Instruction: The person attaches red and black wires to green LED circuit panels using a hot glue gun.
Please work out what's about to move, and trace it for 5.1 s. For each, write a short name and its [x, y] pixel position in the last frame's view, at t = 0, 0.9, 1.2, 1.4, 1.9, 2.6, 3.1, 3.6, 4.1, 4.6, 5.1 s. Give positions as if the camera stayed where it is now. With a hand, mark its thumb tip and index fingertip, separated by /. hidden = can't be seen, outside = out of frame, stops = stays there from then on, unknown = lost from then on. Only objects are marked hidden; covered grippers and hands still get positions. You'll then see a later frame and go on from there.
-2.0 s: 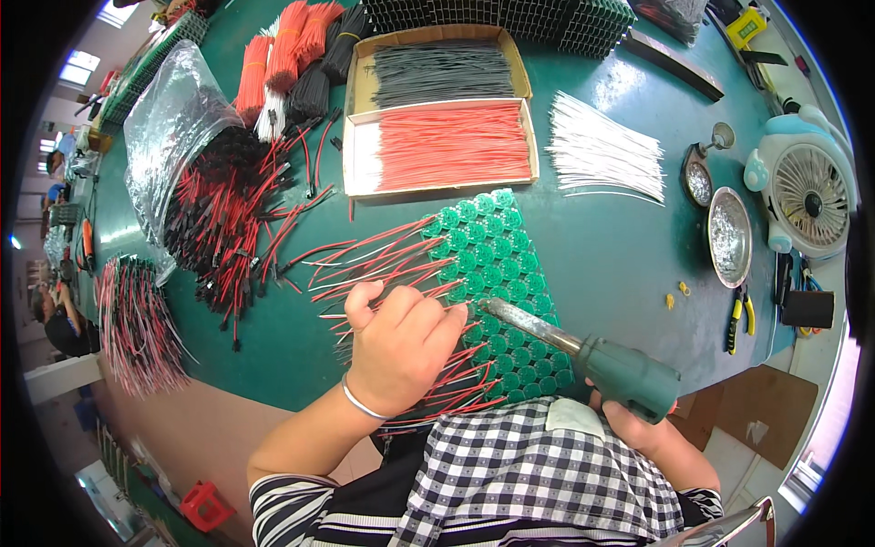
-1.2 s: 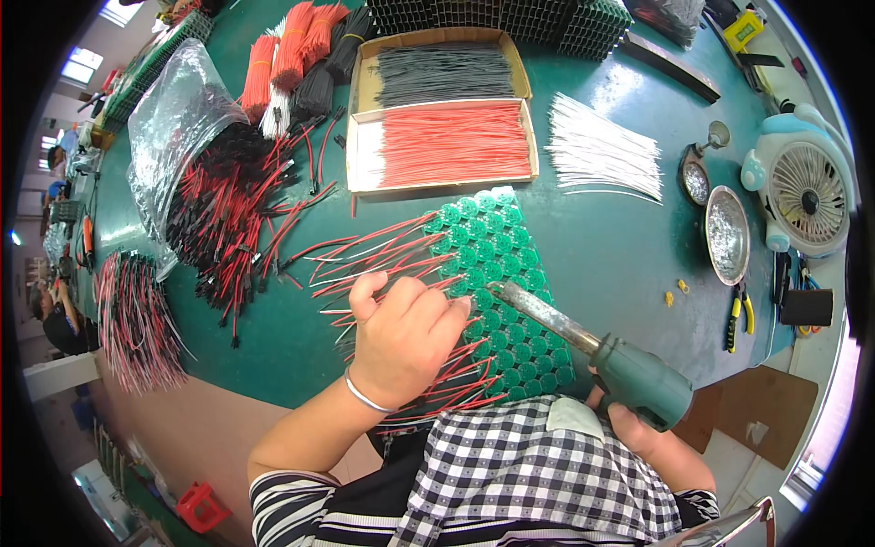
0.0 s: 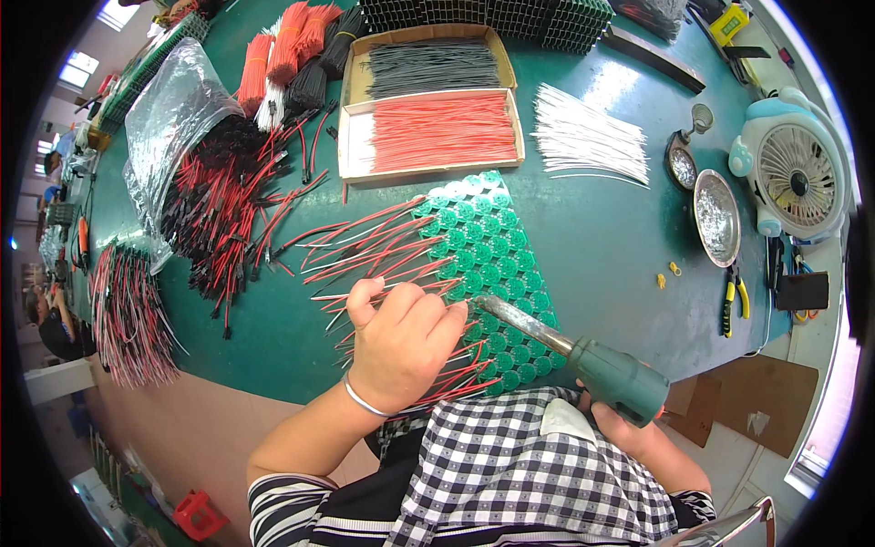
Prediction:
green soldering gun: [602, 372] [612, 383] [601, 390] [598, 390] [619, 396] [605, 407] [598, 405] [611, 407] [614, 416] stops
left hand: [447, 319]/[459, 313] [449, 330]/[465, 324] [451, 337]/[468, 329] [453, 337]/[467, 329] [454, 337]/[466, 327] [459, 354]/[473, 347] [460, 357]/[472, 348] [461, 354]/[471, 348] [463, 370]/[479, 364] stops
right hand: [586, 408]/[579, 386] [593, 413]/[586, 393] [584, 421]/[578, 402] [581, 423]/[574, 404] [594, 419]/[585, 405] [588, 427]/[581, 414] [583, 426]/[577, 411] [592, 429]/[586, 417] [597, 435]/[590, 423] stops

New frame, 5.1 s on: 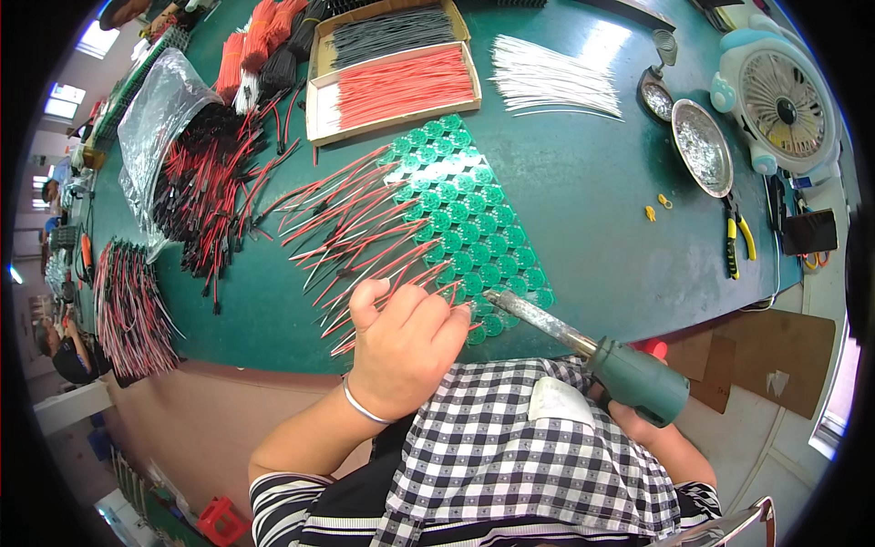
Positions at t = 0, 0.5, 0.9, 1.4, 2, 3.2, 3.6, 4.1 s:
green soldering gun: [617, 369] [630, 372] [617, 381] [611, 381] [637, 371] [750, 250] [749, 235] [766, 187]
small bunch of white wires: hidden hidden hidden hidden hidden hidden [570, 71] [563, 46]
left hand: [448, 323]/[461, 316] [448, 327]/[463, 318] [454, 340]/[471, 334] [456, 340]/[472, 333] [458, 341]/[473, 333] [571, 76]/[572, 76] [581, 72]/[579, 74] [595, 106]/[590, 109]
right hand: [600, 396]/[591, 376] [611, 408]/[604, 379] [603, 418]/[598, 388] [600, 414]/[592, 389] [617, 409]/[605, 362] [733, 285]/[732, 248] [735, 263]/[729, 230] [750, 225]/[743, 186]

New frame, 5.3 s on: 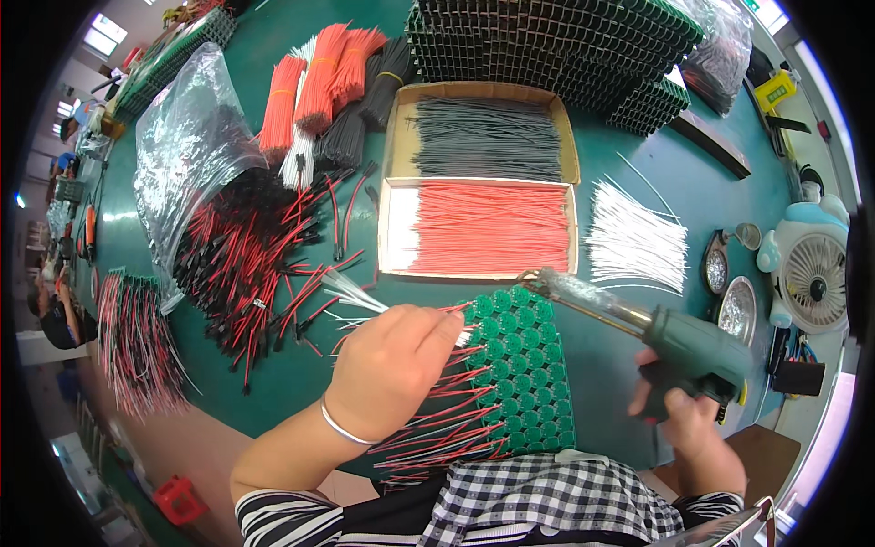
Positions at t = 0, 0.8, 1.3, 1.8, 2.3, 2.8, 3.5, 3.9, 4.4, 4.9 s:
green soldering gun: [680, 345] [609, 385] [605, 385] [602, 386] [613, 386] [625, 390] [604, 398] stops
small bunch of white wires: [383, 308] [387, 328] [385, 326] [388, 326] [386, 326] [389, 320] [393, 346] stops
left hand: [440, 340]/[454, 320] [450, 328]/[461, 318] [448, 325]/[457, 314] [452, 326]/[461, 316] [450, 326]/[460, 316] [448, 328]/[459, 320] [458, 345]/[465, 338] stops
right hand: [657, 405]/[655, 343] [589, 431]/[589, 385] [583, 424]/[579, 406] [581, 426]/[577, 405] [592, 427]/[590, 380] [608, 425]/[602, 402] [587, 440]/[583, 418] [591, 432]/[585, 408] [585, 438]/[581, 418] [584, 436]/[580, 412]

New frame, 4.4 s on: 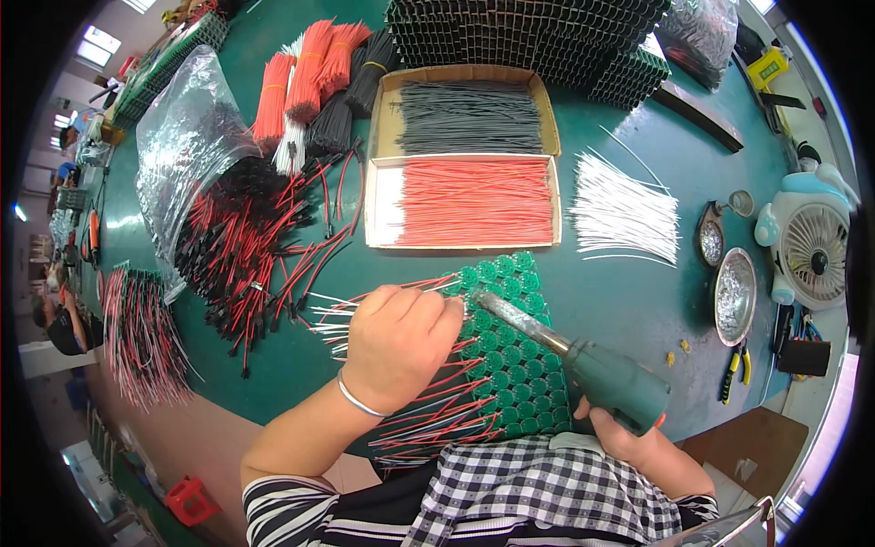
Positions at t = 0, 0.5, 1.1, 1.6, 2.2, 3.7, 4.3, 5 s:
green soldering gun: [599, 373] [594, 373] [748, 409] [636, 385] [606, 394] [607, 404] [621, 400] [609, 418]
small bunch of white wires: [383, 319] [383, 316] [383, 313] [390, 336] [392, 338] [397, 360] [397, 356] [405, 376]
right hand: [582, 413]/[576, 391] [581, 412]/[575, 386] [725, 425]/[739, 399] [622, 413]/[614, 386] [589, 422]/[581, 410] [592, 434]/[585, 417] [598, 433]/[593, 415] [596, 447]/[588, 429]

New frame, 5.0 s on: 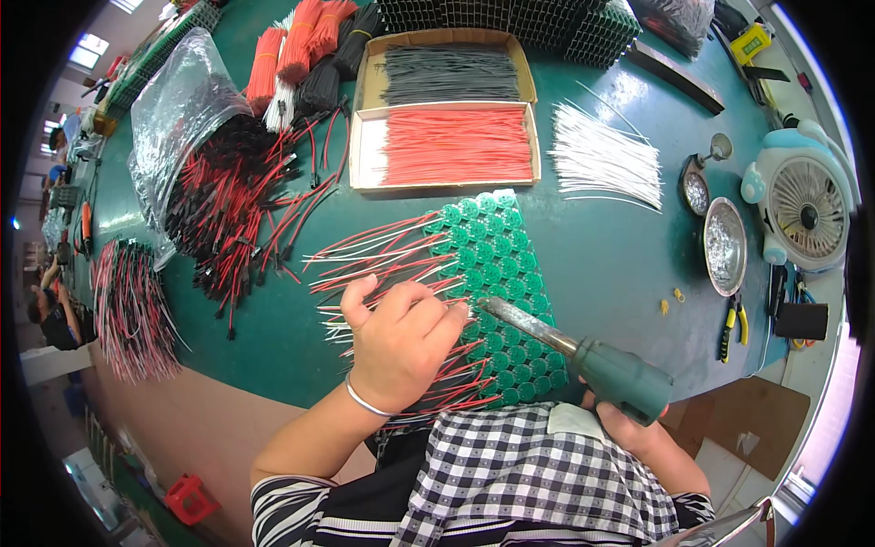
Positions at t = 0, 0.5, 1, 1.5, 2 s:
green soldering gun: [606, 371] [604, 371] [634, 376] [600, 396] [628, 395]
left hand: [453, 318]/[460, 313] [452, 315]/[459, 312] [450, 318]/[461, 316] [457, 335]/[466, 330] [460, 335]/[466, 328]
right hand: [594, 403]/[584, 383] [594, 404]/[583, 380] [610, 417]/[609, 369] [580, 425]/[574, 407] [590, 431]/[589, 402]

